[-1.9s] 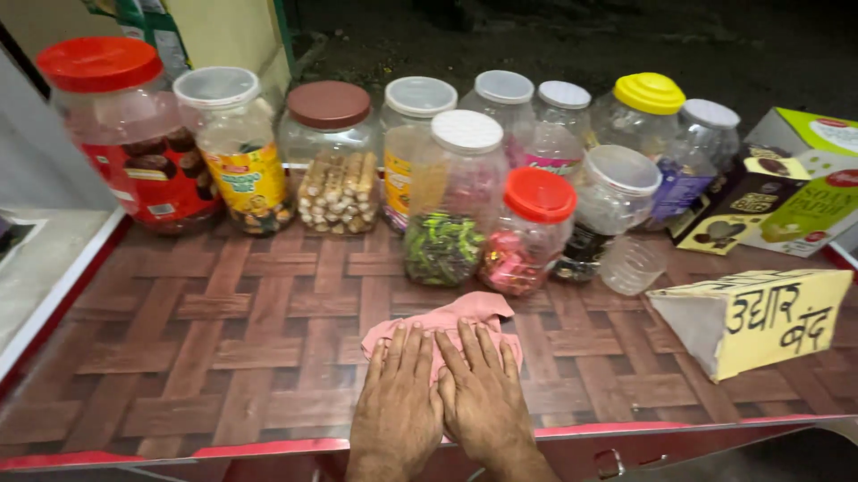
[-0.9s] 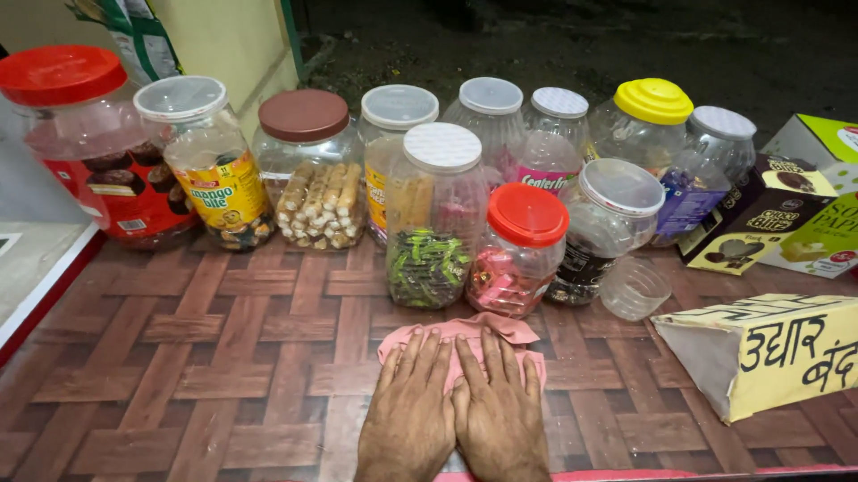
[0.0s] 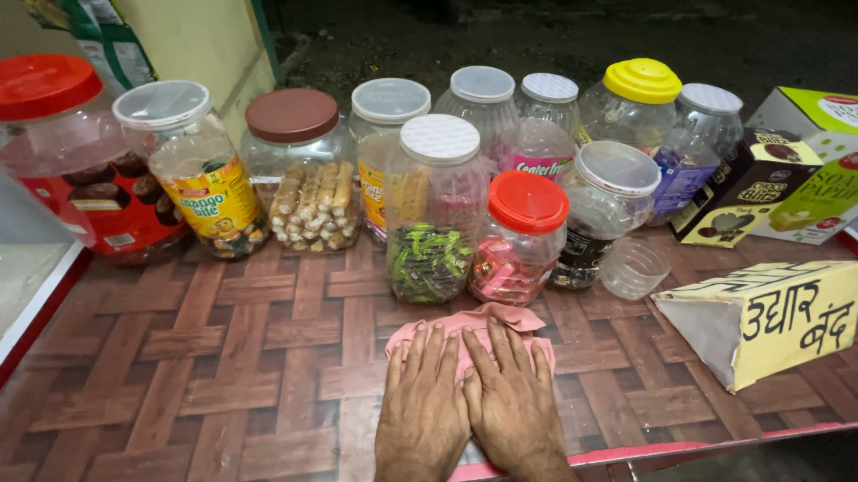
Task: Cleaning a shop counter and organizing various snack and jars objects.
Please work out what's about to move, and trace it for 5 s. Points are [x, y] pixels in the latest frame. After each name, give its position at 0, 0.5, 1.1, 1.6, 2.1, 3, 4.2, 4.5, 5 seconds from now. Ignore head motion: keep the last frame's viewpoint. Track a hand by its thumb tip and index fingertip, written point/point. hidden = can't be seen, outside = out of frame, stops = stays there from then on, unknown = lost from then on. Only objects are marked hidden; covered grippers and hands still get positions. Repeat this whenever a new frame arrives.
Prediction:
pink cloth: [468, 348] [471, 354] [532, 351] [579, 318] [578, 301] [567, 327] [535, 361] stops
left hand: [467, 377]/[449, 332] [471, 385]/[454, 335] [525, 390]/[513, 338] [575, 347]/[562, 302] [580, 317]/[559, 280] [566, 351]/[548, 314] [532, 393]/[516, 347] stops
right hand: [469, 377]/[470, 327] [474, 380]/[473, 329] [531, 386]/[534, 333] [577, 344]/[579, 298] [574, 320]/[576, 276] [562, 350]/[567, 310] [533, 387]/[537, 339] stops

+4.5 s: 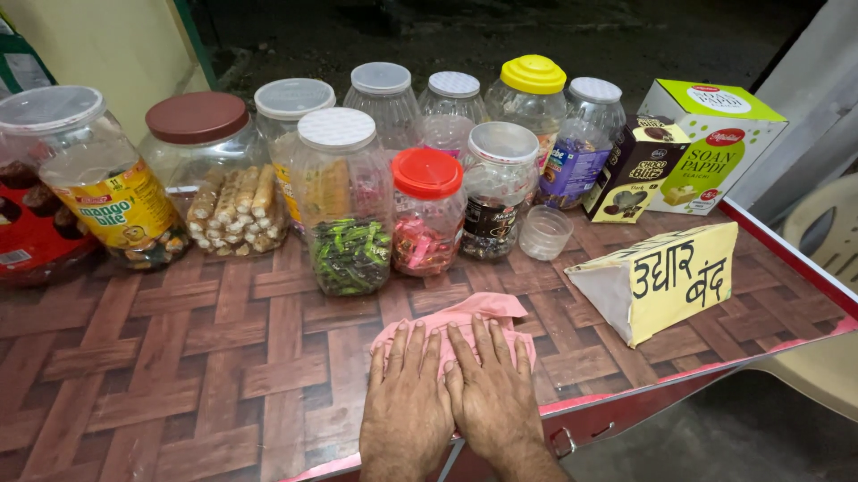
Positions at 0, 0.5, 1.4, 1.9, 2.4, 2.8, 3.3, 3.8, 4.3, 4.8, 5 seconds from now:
pink cloth: [452, 344] [451, 341] [448, 340] [448, 340] [446, 341] [444, 342] [415, 335] [335, 343] [420, 345] [412, 302] [382, 311]
left hand: [447, 373]/[433, 331] [446, 373]/[432, 331] [445, 367]/[431, 328] [443, 367]/[430, 327] [442, 367]/[428, 327] [440, 367]/[425, 326] [411, 362]/[398, 320] [334, 370]/[316, 328] [418, 385]/[401, 335] [401, 327]/[393, 290] [374, 342]/[360, 306]
right hand: [450, 367]/[455, 323] [449, 366]/[456, 323] [449, 362]/[455, 323] [448, 361]/[455, 322] [446, 362]/[452, 322] [443, 361]/[451, 321] [415, 353]/[421, 313] [341, 370]/[343, 324] [424, 380]/[426, 336] [409, 318]/[419, 281] [381, 336]/[387, 293]

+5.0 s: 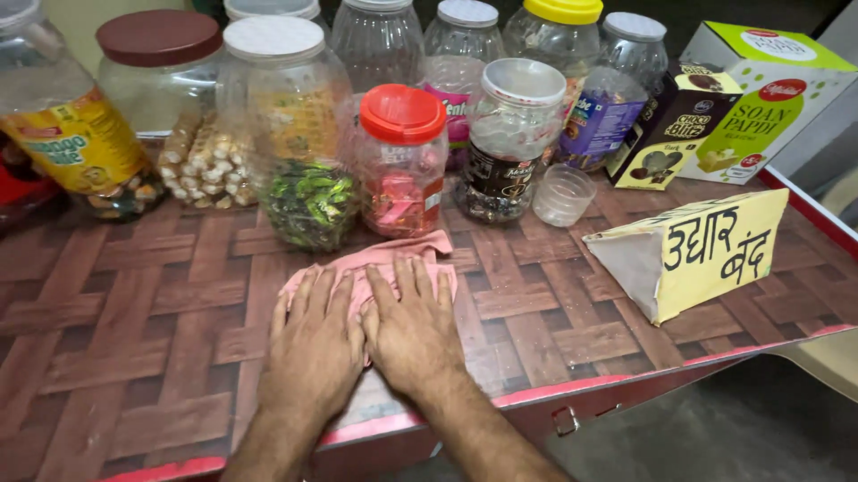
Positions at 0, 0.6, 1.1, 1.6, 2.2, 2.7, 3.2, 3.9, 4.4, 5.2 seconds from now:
pink cloth: [367, 283] [476, 296] [448, 289] [467, 305] [512, 296] [513, 298] [510, 297] [461, 331] stops
yellow folded cardboard sign: [701, 250] [701, 250] [701, 250] [701, 250] [701, 250] [701, 250] [701, 250] [701, 250] [702, 255] [666, 248]
left hand: [357, 317]/[343, 276] [477, 322]/[457, 279] [452, 322]/[430, 282] [478, 349]/[454, 299] [525, 332]/[506, 282] [529, 327]/[509, 280] [527, 330]/[509, 282] [605, 279]/[581, 233] [690, 263]/[651, 222] [621, 249]/[610, 212]
right hand: [365, 311]/[375, 264] [479, 323]/[485, 281] [453, 317]/[459, 272] [482, 344]/[484, 299] [527, 330]/[532, 286] [531, 327]/[533, 284] [530, 327]/[532, 284] [628, 283]/[630, 274] [703, 275]/[729, 227] [696, 223]/[726, 193]

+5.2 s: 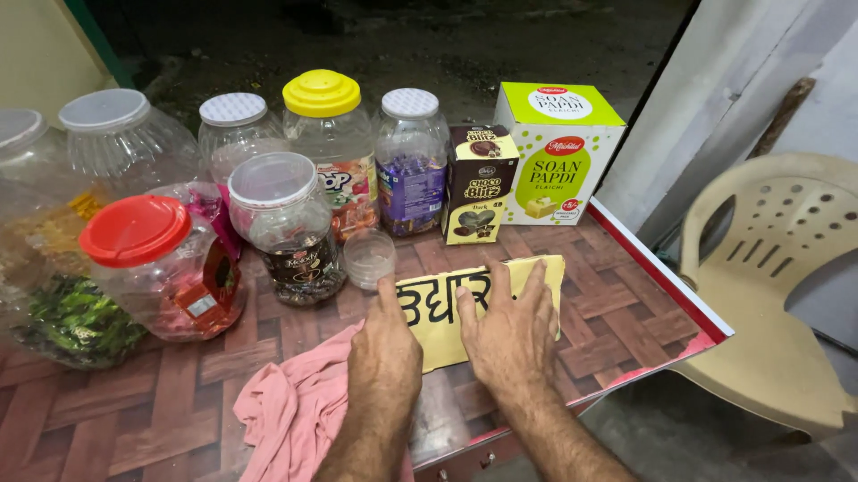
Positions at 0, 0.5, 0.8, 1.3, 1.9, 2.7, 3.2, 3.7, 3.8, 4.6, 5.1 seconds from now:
pink cloth: [306, 408] [306, 408] [306, 408] [306, 408] [306, 408] [306, 408] [306, 408] [306, 408] [399, 411] [333, 383] [337, 359]
yellow folded cardboard sign: [469, 311] [474, 313] [468, 295] [424, 310] [203, 381] [26, 456] outside stops
left hand: [395, 327]/[389, 288] [383, 323]/[386, 275] [381, 288]/[372, 237] [343, 310]/[300, 267] outside outside outside outside/[124, 431] [212, 473]/[200, 425] [281, 430]/[267, 397] [292, 407]/[274, 361]
right hand: [461, 295]/[496, 258] [503, 275]/[546, 249] [505, 257]/[555, 227] [471, 296]/[521, 248] [88, 444]/[160, 342] outside outside [210, 468]/[210, 419] [266, 455]/[266, 411] [297, 435]/[292, 386] [300, 418]/[296, 364]

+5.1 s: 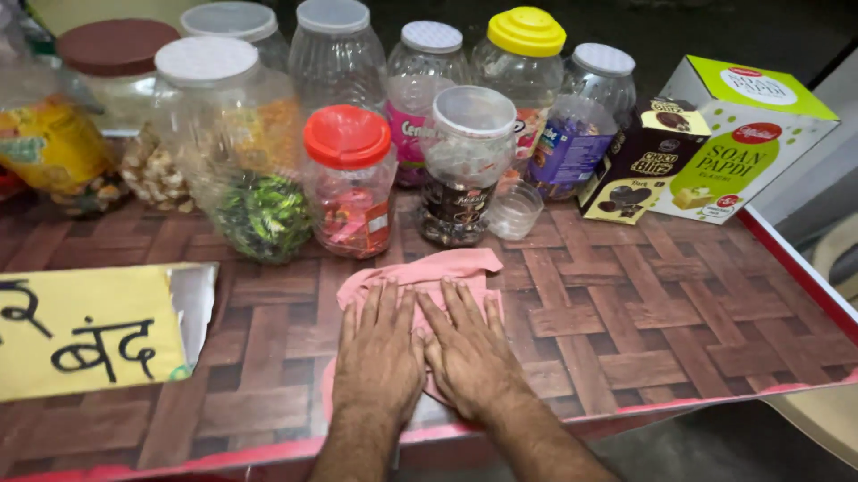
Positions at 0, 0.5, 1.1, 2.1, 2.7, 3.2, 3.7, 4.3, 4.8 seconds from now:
pink cloth: [418, 311] [417, 311] [425, 325] [445, 272] [450, 277] [500, 330] [526, 270] [480, 272] [475, 301]
left hand: [420, 332]/[405, 288] [426, 334]/[416, 288] [436, 368]/[425, 305] [448, 275]/[438, 231] [455, 292]/[444, 251] [520, 369]/[510, 316] [554, 284]/[544, 248] [495, 292]/[484, 253] [502, 332]/[500, 286]
right hand: [425, 344]/[424, 295] [434, 337]/[436, 293] [438, 373]/[441, 321] [456, 273]/[455, 239] [461, 298]/[462, 259] [529, 375]/[538, 336] [556, 288]/[561, 259] [511, 291]/[517, 255] [518, 332]/[522, 292]

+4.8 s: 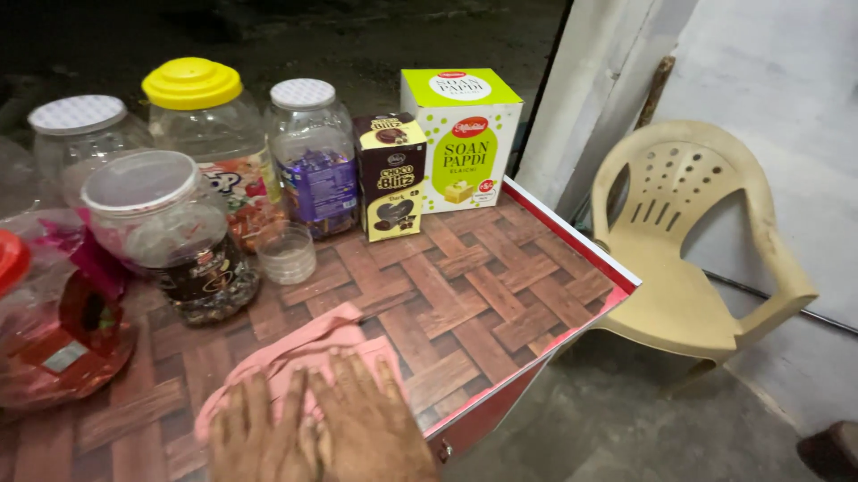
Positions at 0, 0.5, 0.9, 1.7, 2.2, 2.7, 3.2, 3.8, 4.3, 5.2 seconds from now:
pink cloth: [300, 378] [392, 274] [387, 268] [428, 324] [484, 282] [494, 235] [507, 240] [538, 284] [471, 310] [316, 372]
left hand: [313, 416]/[296, 365] [393, 295]/[385, 261] [388, 280]/[365, 251] [433, 351]/[405, 309] [488, 303]/[473, 269] [497, 253]/[482, 225] [507, 254]/[498, 227] [533, 297]/[523, 264] [474, 331]/[445, 294] [327, 391]/[283, 362]
right hand: [314, 418]/[314, 368] [396, 299]/[402, 269] [395, 283]/[397, 253] [442, 358]/[438, 315] [498, 313]/[498, 274] [504, 264]/[504, 232] [511, 259]/[524, 232] [538, 306]/[553, 272] [479, 336]/[488, 295] [340, 397]/[337, 350]

